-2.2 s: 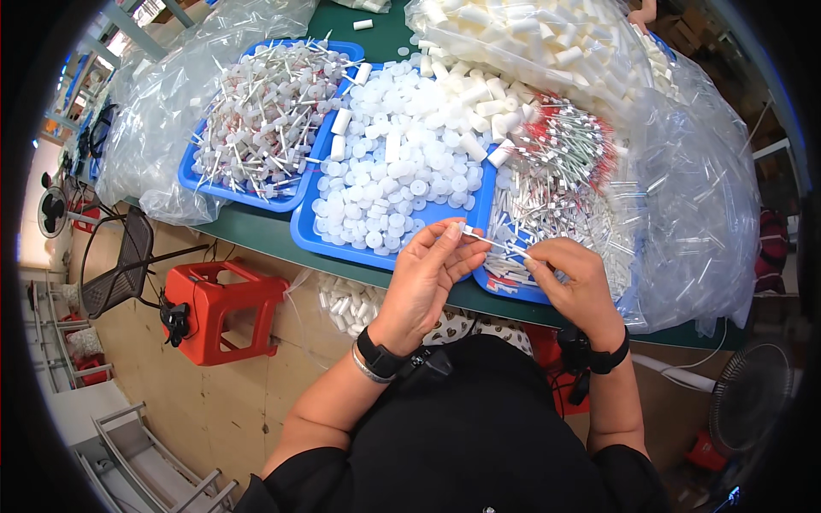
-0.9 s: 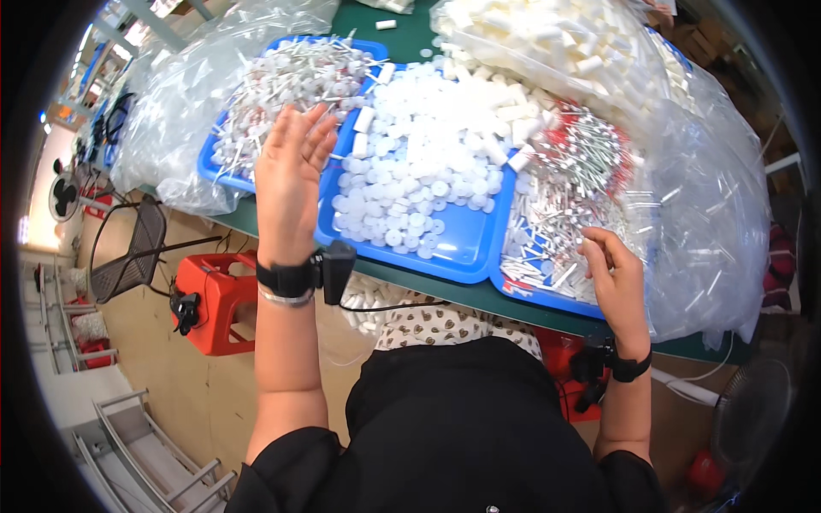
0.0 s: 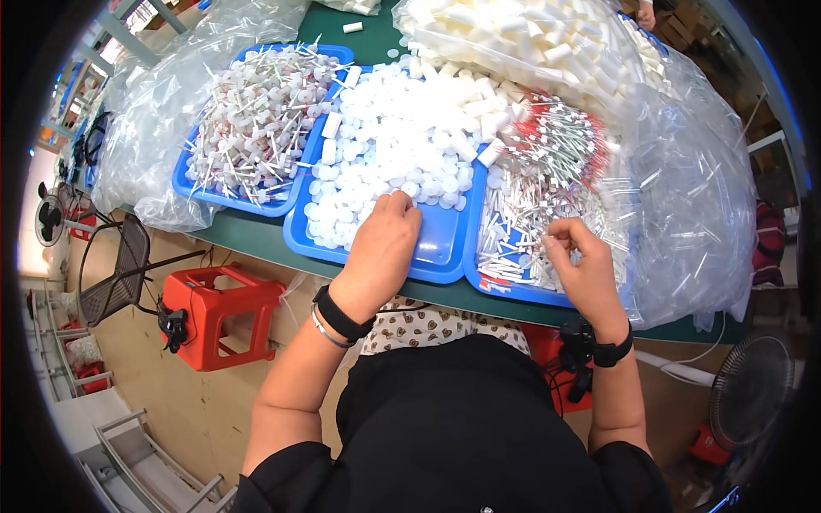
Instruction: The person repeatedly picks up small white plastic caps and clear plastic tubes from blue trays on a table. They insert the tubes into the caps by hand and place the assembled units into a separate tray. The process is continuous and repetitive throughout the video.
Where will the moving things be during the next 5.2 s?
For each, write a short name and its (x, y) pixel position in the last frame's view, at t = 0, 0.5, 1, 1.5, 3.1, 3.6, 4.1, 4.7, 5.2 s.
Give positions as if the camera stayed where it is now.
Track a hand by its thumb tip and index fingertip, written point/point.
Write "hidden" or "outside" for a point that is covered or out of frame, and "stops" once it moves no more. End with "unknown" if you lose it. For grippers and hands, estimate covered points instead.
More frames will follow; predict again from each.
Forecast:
small white plastic cap: hidden (475, 245) (490, 258) (497, 267) (461, 239) (482, 248) hidden hidden hidden
thin white tube: hidden (569, 243) (552, 249) (535, 265) (488, 251) (502, 258) (483, 255) hidden hidden
left hand: (410, 233)/(416, 218) (472, 243)/(477, 241) (474, 247)/(501, 243) (489, 261)/(503, 247) (445, 232)/(459, 229) (469, 246)/(481, 238) (458, 239)/(466, 228) (406, 240)/(411, 222) (403, 241)/(405, 234)
right hand: (549, 242)/(549, 240) (559, 253)/(554, 238) (536, 261)/(533, 247) (517, 272)/(515, 259) (521, 267)/(524, 261) (516, 267)/(519, 260) (495, 275)/(494, 258) (533, 239)/(538, 239) (554, 244)/(561, 246)

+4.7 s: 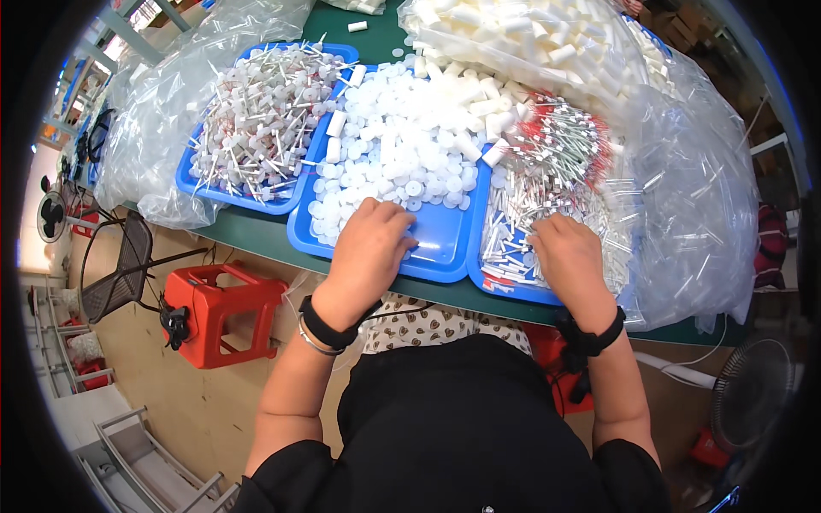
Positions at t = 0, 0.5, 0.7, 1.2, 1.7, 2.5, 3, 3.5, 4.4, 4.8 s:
small white plastic cap: hidden hidden hidden (467, 238) (478, 249) (502, 261) (432, 219) (449, 229) (486, 246) hidden
thin white tube: hidden hidden hidden (525, 254) (510, 262) (511, 265) (462, 231) (476, 238) (503, 254) hidden
left hand: (409, 240)/(414, 222) (406, 241)/(408, 234) (404, 242)/(407, 236) (461, 234)/(470, 226) (462, 241)/(483, 239) (490, 261)/(507, 256) (414, 215)/(428, 212) (437, 225)/(451, 216) (477, 250)/(489, 233) (298, 150)/(311, 135)
right hand: (536, 239)/(541, 239) (557, 244)/(564, 246) (566, 250)/(573, 248) (529, 268)/(532, 261) (519, 276)/(524, 274) (512, 272)/(514, 267) (511, 269)/(512, 265) (518, 269)/(516, 268) (513, 260)/(512, 266) (537, 241)/(530, 231)

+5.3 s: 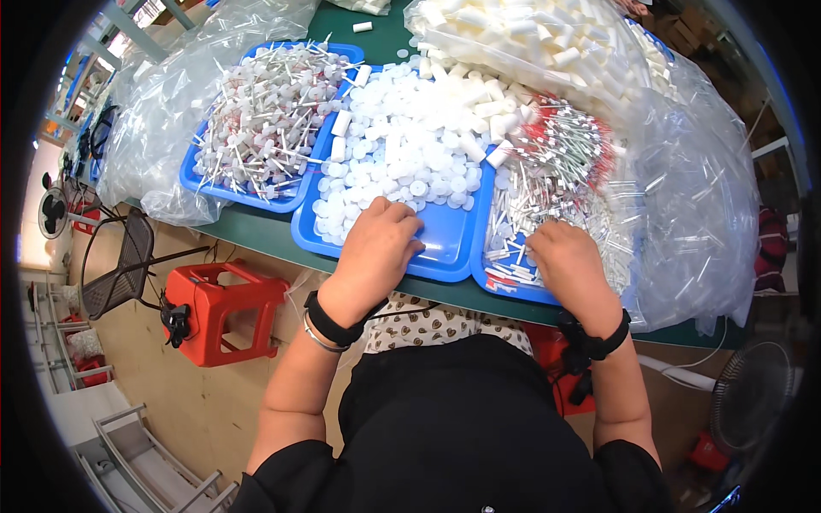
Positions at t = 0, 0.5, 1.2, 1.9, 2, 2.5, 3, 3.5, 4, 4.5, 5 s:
thin white tube: hidden hidden (553, 240) (544, 257) (536, 260) (535, 276) (540, 259) (541, 280) (549, 256) (548, 262) (535, 275)
left hand: (417, 245)/(422, 225) (430, 239)/(427, 230) (485, 249)/(504, 256) (481, 248)/(497, 250) (486, 251)/(500, 252) (487, 251)/(499, 250) (486, 255)/(498, 250) (484, 251)/(500, 247) (483, 250)/(499, 249) (482, 253)/(499, 250) (489, 260)/(502, 253)
right hand: (540, 249)/(537, 248) (555, 248)/(552, 239) (536, 253)/(528, 242) (524, 268)/(520, 260) (522, 268)/(519, 257) (518, 270)/(517, 256) (520, 266)/(521, 254) (517, 276)/(514, 263) (528, 266)/(525, 249) (527, 270)/(525, 257) (518, 277)/(519, 269)

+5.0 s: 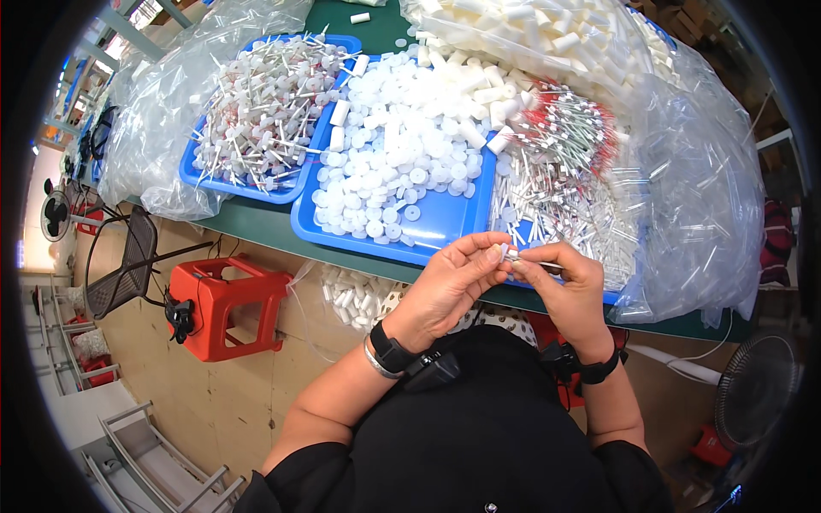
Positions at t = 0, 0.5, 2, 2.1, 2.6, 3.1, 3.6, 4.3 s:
small white plastic cap: (505, 251) (503, 252) (476, 224) (478, 226) (496, 239) hidden hidden hidden
thin white tube: (539, 263) (514, 256) (503, 238) (505, 240) (513, 246) hidden hidden hidden
left hand: (491, 248)/(504, 241) (490, 250)/(507, 245) (460, 216)/(475, 213) (461, 218)/(475, 213) (489, 242)/(499, 229) (260, 119)/(278, 106) (411, 239)/(417, 226) (454, 212)/(460, 222)
right hand: (522, 265)/(522, 257) (521, 259)/(511, 269) (532, 260)/(534, 254) (534, 260)/(535, 254) (523, 253)/(520, 259) (557, 227)/(551, 214) (550, 226)/(538, 214) (581, 230)/(572, 222)

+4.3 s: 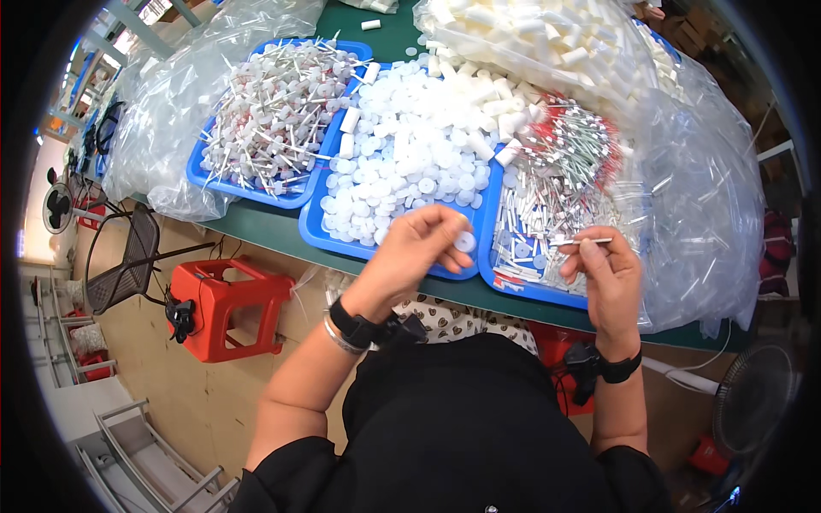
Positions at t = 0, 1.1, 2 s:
small white plastic cap: (464, 241) (507, 261) (474, 235)
thin white tube: (582, 241) (525, 267) (499, 253)
left hand: (462, 222)/(468, 232) (495, 248)/(511, 249) (461, 225)/(478, 227)
right hand: (585, 243)/(576, 234) (535, 277)/(537, 267) (532, 269)/(533, 261)

